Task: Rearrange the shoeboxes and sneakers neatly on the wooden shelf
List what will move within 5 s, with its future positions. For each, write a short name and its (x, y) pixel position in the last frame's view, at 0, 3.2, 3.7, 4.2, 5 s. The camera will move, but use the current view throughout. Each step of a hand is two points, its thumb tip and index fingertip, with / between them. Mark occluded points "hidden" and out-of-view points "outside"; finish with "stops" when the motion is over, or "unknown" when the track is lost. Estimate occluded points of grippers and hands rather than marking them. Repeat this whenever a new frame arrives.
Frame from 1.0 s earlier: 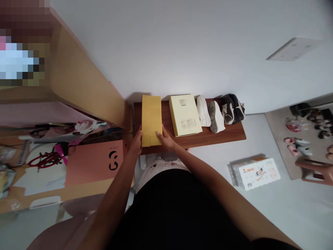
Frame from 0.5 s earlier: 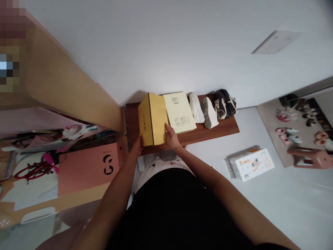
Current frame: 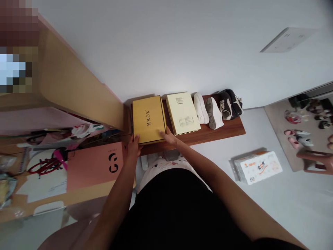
left hand: (139, 135)/(137, 132) (173, 126)/(173, 131) unknown

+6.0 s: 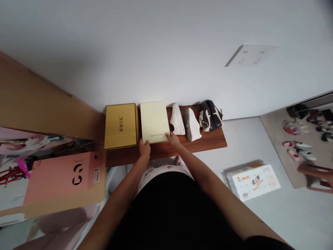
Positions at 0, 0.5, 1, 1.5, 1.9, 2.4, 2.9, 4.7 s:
white sneaker: (192, 125) (193, 124) (192, 122) (190, 117) (188, 117) (188, 116) (189, 119) (189, 119)
left hand: (147, 141)/(143, 137) (180, 134)/(173, 126) (183, 133)/(179, 129) (185, 131)/(183, 127) (184, 130)/(182, 127) (184, 126)/(181, 125) (209, 133)/(204, 129) unknown
right hand: (166, 134)/(167, 133) (194, 139)/(198, 134) (192, 137)/(194, 134) (189, 133)/(189, 130) (187, 132)/(187, 129) (189, 129)/(188, 128) (216, 128)/(217, 125) (198, 148)/(194, 148)

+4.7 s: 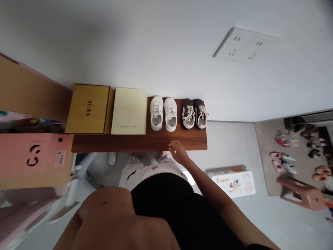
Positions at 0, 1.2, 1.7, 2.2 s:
yellow MMOK shoebox: (90, 109) (88, 109) (74, 109) (71, 111)
right hand: (171, 148)/(167, 147) (101, 127)/(109, 126) (94, 126)/(99, 129) (86, 128)/(98, 122)

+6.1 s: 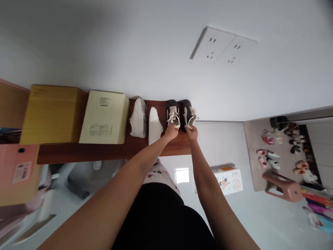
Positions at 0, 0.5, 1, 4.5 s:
left hand: (178, 129)/(177, 129) (175, 131)/(172, 127) (122, 162)/(127, 158) (16, 126)/(44, 129)
right hand: (186, 127)/(188, 129) (190, 130)/(195, 129) (174, 149)/(177, 145) (72, 129)/(83, 130)

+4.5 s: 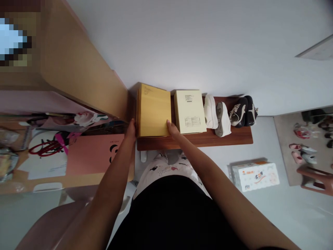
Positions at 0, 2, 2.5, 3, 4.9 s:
left hand: (133, 117)/(141, 120) (140, 127)/(139, 123) (142, 123)/(140, 118) (143, 124)/(140, 119) (177, 128)/(178, 126)
right hand: (167, 119)/(166, 121) (160, 124)/(163, 118) (163, 125)/(167, 120) (164, 126)/(168, 120) unknown

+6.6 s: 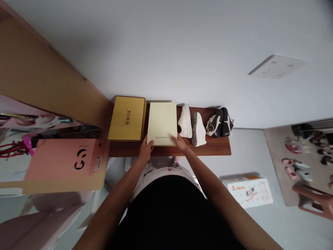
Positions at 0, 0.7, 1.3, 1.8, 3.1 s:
white sneaker: (198, 130) (198, 130) (197, 129) (199, 128) (195, 119)
left hand: (153, 140)/(149, 135) (153, 137)/(148, 133) (188, 138)/(182, 130) (190, 137)/(187, 133) (189, 132)/(186, 130)
right hand: (170, 136)/(170, 131) (167, 133)/(169, 130) (199, 147)/(204, 140) (199, 144)/(200, 143) (194, 134)/(194, 133)

